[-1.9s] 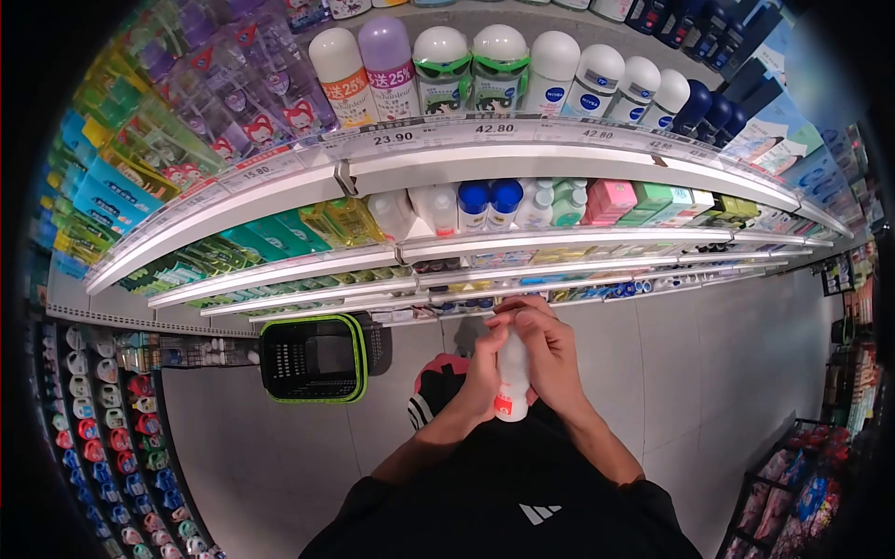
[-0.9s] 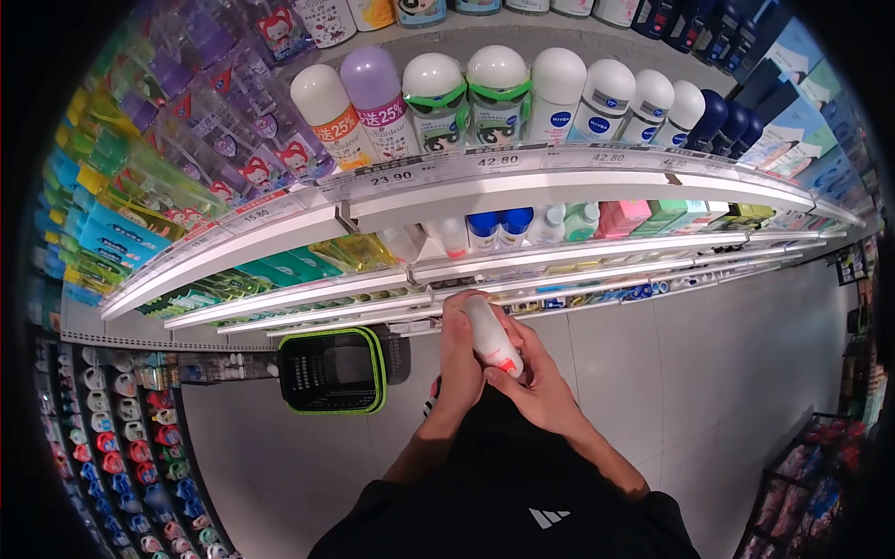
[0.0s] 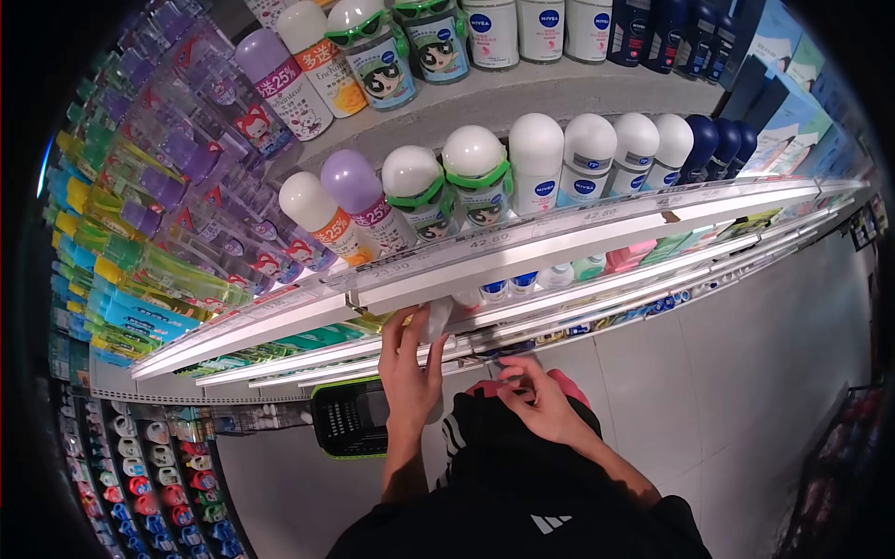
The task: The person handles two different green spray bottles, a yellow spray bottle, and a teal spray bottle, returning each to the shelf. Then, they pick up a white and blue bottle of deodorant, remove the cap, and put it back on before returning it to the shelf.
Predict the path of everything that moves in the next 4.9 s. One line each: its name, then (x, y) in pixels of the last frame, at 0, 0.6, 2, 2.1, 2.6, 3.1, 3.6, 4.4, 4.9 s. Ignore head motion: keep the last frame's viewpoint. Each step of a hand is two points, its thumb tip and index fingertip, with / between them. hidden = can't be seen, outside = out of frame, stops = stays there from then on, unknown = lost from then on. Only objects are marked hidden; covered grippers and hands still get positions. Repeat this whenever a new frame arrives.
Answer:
white roll-on bottle with red label: hidden hidden (469, 309) (471, 310) (470, 364) (504, 417) (543, 451) (537, 457) (532, 459)
left hand: (443, 336)/(426, 310) (441, 314)/(432, 303) (470, 323)/(456, 297) (470, 326)/(455, 301) (470, 374)/(446, 350) (484, 384)/(495, 362) (534, 409)/(557, 430) (527, 418)/(557, 439) (522, 416)/(551, 440)
right hand: (503, 395)/(504, 361) (512, 395)/(512, 375) (506, 418)/(503, 403) (506, 421)/(501, 407) (507, 449)/(509, 438) (519, 438)/(520, 435) (559, 412)/(540, 403) (546, 430)/(534, 423) (537, 431)/(527, 422)

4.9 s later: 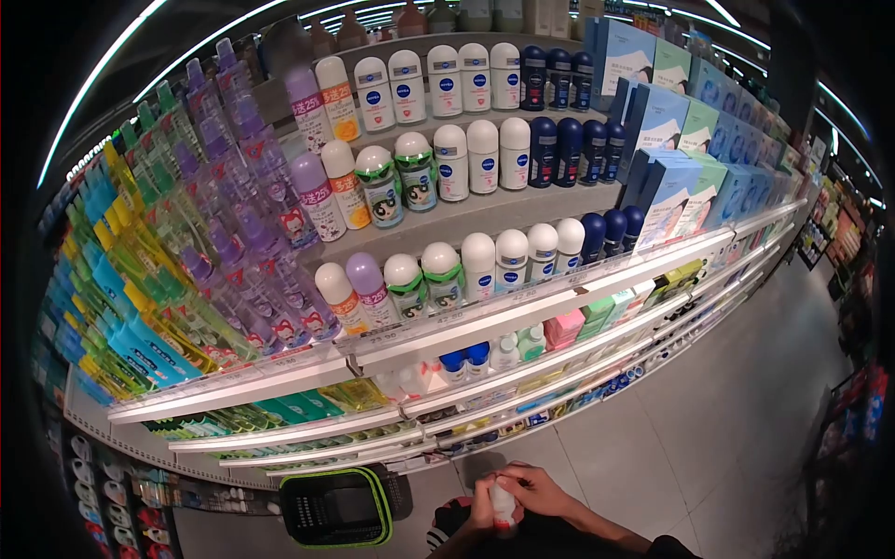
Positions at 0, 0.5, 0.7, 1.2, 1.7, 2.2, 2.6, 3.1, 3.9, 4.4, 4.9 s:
white roll-on bottle with red label: (502, 506) (488, 476) (492, 466) (433, 389) (432, 378) hidden hidden hidden (434, 374) stops
white deodorant with blue cap and yellow mark: (453, 365) (453, 365) (453, 365) (453, 365) (453, 365) (453, 365) (455, 368) (456, 369) (521, 469) (521, 480) (524, 481)
left hand: (488, 473)/(517, 491) (497, 470)/(491, 454) (497, 470)/(486, 443) (441, 408)/(427, 384) (436, 386)/(423, 365) (442, 377)/(428, 364) (456, 373)/(444, 361) (457, 385)/(451, 362) (517, 454)/(515, 429) (520, 463)/(524, 437) (521, 464)/(528, 441)
right hand: (503, 480)/(493, 476) (487, 501)/(487, 463) (492, 490)/(499, 450) (502, 474)/(515, 438) (497, 462)/(506, 433) (497, 457)/(505, 431) (494, 455)/(500, 430) (504, 458)/(508, 434) (524, 456)/(505, 447) (525, 462)/(507, 470) (528, 463)/(510, 473)

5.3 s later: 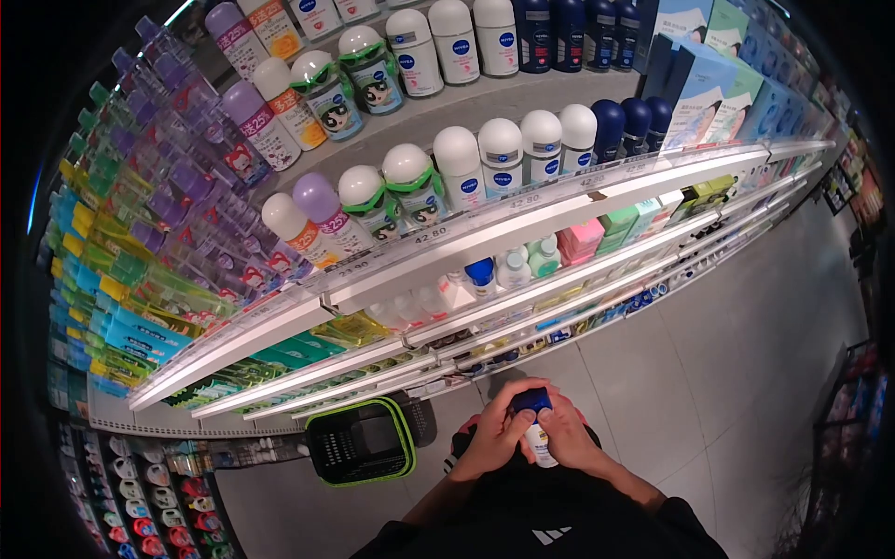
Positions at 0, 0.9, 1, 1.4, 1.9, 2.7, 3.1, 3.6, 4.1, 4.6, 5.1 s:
white deodorant with blue cap and yellow mark: (536, 426) (548, 423) (549, 422) (547, 416) (538, 412) (524, 394) (469, 327) (453, 297) (454, 294) hidden hidden
left hand: (527, 411)/(542, 382) (547, 413)/(557, 376) (555, 418)/(559, 377) (568, 439)/(554, 371) (551, 427)/(538, 371) (533, 397)/(527, 353) (478, 342)/(466, 303) (457, 309)/(450, 277) (463, 307)/(450, 272) (476, 295)/(462, 260) (487, 293)/(468, 252)
right hand: (538, 408)/(520, 416) (557, 397)/(531, 411) (561, 392)/(531, 410) (562, 389)/(531, 394) (548, 385)/(522, 385) (531, 374)/(524, 366) (524, 379)/(530, 351) (515, 382)/(520, 352) (506, 373)/(510, 349) (508, 378)/(513, 357) (516, 387)/(520, 365)

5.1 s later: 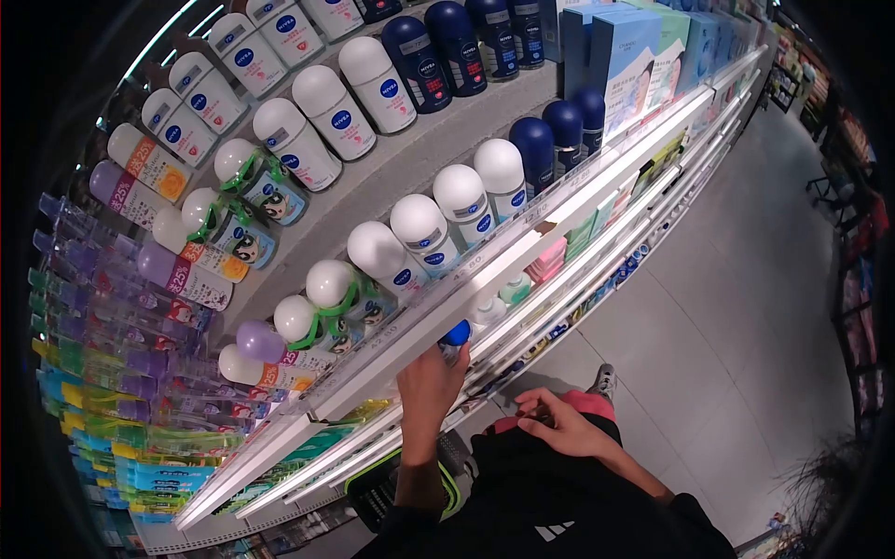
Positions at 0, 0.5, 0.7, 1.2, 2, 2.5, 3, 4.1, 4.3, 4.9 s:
white deodorant with blue cap: (457, 334) (474, 335) (533, 349) (662, 371) (731, 334) (750, 325) (744, 315) (691, 323) (672, 335) (500, 339)
blue deodorant cap: (456, 333) (471, 334) (527, 342) (661, 339) (731, 306) (747, 279) (746, 290) (684, 300) (664, 317) (499, 344)
left hand: (465, 347)/(433, 315) (482, 351)/(447, 325) (536, 362)/(502, 329) (653, 352)/(651, 324) (729, 313)/(718, 294) (743, 282)/(730, 275) (746, 303)/(732, 284) (700, 311)/(674, 289) (678, 330)/(658, 300) (510, 349)/(490, 325)
right hand: (523, 424)/(520, 401) (576, 408)/(571, 387) (593, 394)/(584, 380) (669, 341)/(645, 374) (734, 310)/(715, 337) (757, 291)/(735, 327) (745, 286)/(730, 320) (684, 285)/(666, 325) (669, 303)/(641, 329) (631, 370)/(624, 363)

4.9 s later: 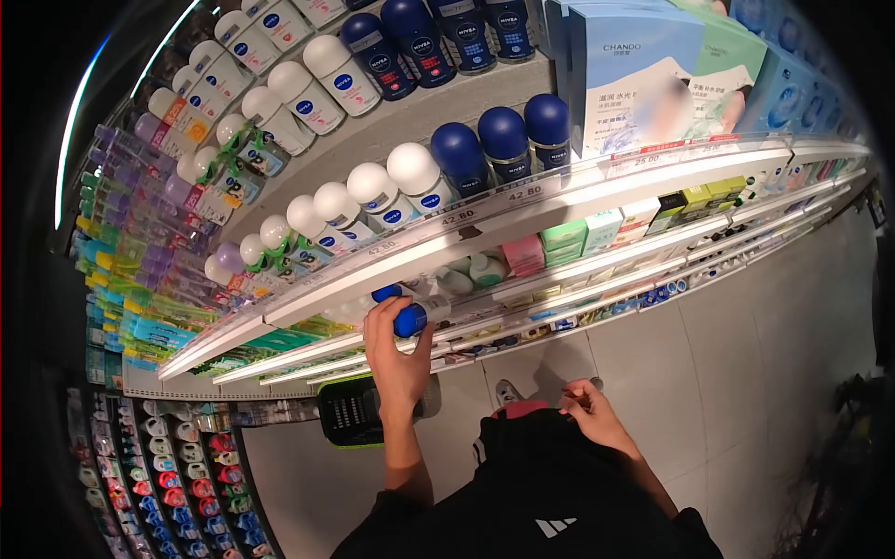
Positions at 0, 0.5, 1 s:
white deodorant with blue cap: (418, 316) (419, 295) (417, 286)
blue deodorant cap: (408, 320) (412, 295) (410, 285)
left hand: (430, 327)/(410, 301) (428, 306)/(412, 278) (434, 298)/(420, 272)
right hand: (565, 401)/(565, 390) (580, 403)/(584, 395) (606, 458)/(606, 459)

